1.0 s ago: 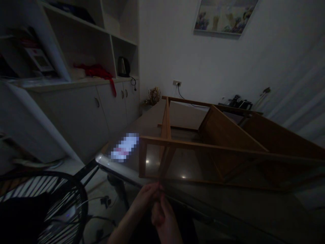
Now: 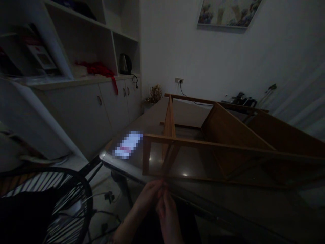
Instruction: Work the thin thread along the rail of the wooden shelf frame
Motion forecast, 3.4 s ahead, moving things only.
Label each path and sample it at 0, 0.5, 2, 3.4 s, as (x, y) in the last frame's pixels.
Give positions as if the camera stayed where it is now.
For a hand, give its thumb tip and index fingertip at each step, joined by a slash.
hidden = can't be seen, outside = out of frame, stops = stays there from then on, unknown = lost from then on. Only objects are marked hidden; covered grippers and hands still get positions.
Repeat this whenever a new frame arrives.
left hand: (163, 181)/(165, 190) (163, 181)/(167, 188) (160, 182)/(161, 183) (188, 187)/(191, 179)
right hand: (167, 190)/(160, 201) (165, 189)/(159, 208) (202, 193)/(193, 193) outside

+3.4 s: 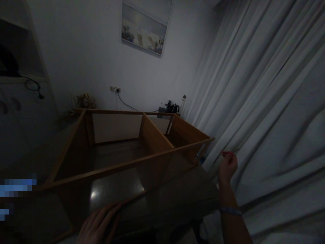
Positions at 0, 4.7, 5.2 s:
left hand: (116, 222)/(121, 207) (130, 214)/(128, 216) (144, 206)/(143, 207)

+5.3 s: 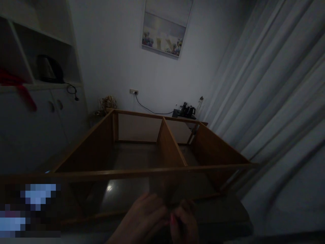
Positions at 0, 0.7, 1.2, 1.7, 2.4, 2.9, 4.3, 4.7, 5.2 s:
left hand: (170, 221)/(167, 222) (192, 189)/(182, 149) (185, 173)/(187, 152) (193, 175)/(195, 157) (191, 165)/(179, 166) (194, 162)/(183, 165) (196, 169)/(182, 167) (196, 168)/(183, 166) (193, 171)/(183, 170)
right hand: (173, 212)/(172, 224) (200, 184)/(195, 188) (199, 178)/(194, 179) (193, 174)/(190, 177) (193, 170)/(190, 179) unknown

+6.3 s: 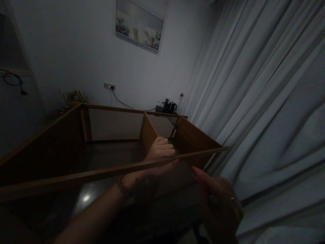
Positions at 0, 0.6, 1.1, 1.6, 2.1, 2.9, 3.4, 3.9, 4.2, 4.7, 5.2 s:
thin metal hex key: (196, 178) (179, 168) (175, 167) (175, 167) (175, 168) (179, 172) (179, 171) stops
right hand: (199, 181)/(195, 172) (185, 173)/(179, 164) (181, 170)/(175, 161) (177, 172)/(170, 163) (183, 177)/(172, 180) (186, 178)/(183, 173) (185, 179)/(184, 180) (183, 178)/(178, 174) (178, 188)/(175, 182) (188, 174)/(183, 164) (183, 179)/(180, 179)

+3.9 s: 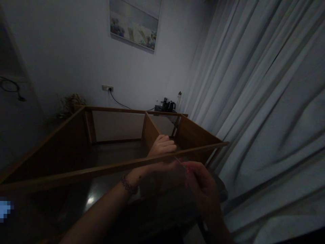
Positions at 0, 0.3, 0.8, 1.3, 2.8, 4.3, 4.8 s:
right hand: (186, 170)/(182, 167) (182, 179)/(179, 174) (191, 166)/(185, 157) (186, 171)/(184, 172) (191, 167)/(188, 158) (193, 163)/(196, 154) (185, 168)/(186, 183)

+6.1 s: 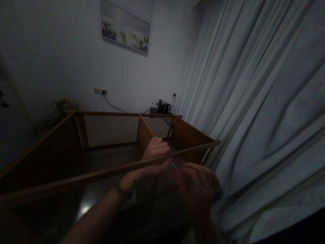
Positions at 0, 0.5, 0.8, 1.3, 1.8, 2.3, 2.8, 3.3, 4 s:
right hand: (178, 171)/(180, 173) (183, 171)/(177, 167) (177, 180)/(173, 174) (182, 167)/(180, 158) (177, 167)/(175, 185) (173, 174)/(179, 170) (172, 170)/(175, 173) (176, 168)/(172, 179) (175, 166)/(177, 189)

